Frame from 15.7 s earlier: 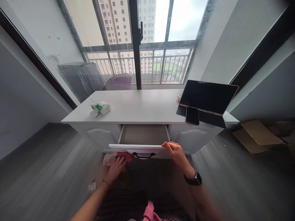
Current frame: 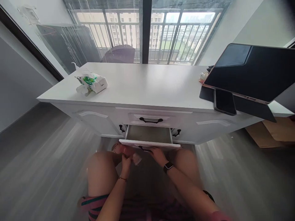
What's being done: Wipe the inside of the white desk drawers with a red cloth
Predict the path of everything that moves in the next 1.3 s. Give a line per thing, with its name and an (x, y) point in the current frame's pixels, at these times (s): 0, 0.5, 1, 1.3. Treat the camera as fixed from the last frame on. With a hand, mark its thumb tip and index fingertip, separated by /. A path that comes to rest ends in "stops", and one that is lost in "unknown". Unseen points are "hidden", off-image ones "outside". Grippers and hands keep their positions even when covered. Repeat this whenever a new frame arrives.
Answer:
red cloth: (129, 152) (134, 153) (138, 150) (144, 158)
white drawer with black handle: (149, 139) (149, 131) stops
left hand: (133, 155)/(129, 153) (136, 155)/(133, 151) (138, 156)/(137, 149) (143, 166)/(141, 152)
right hand: (148, 151)/(146, 149) (149, 136)/(147, 135) (146, 141)/(144, 138) (149, 156)/(146, 154)

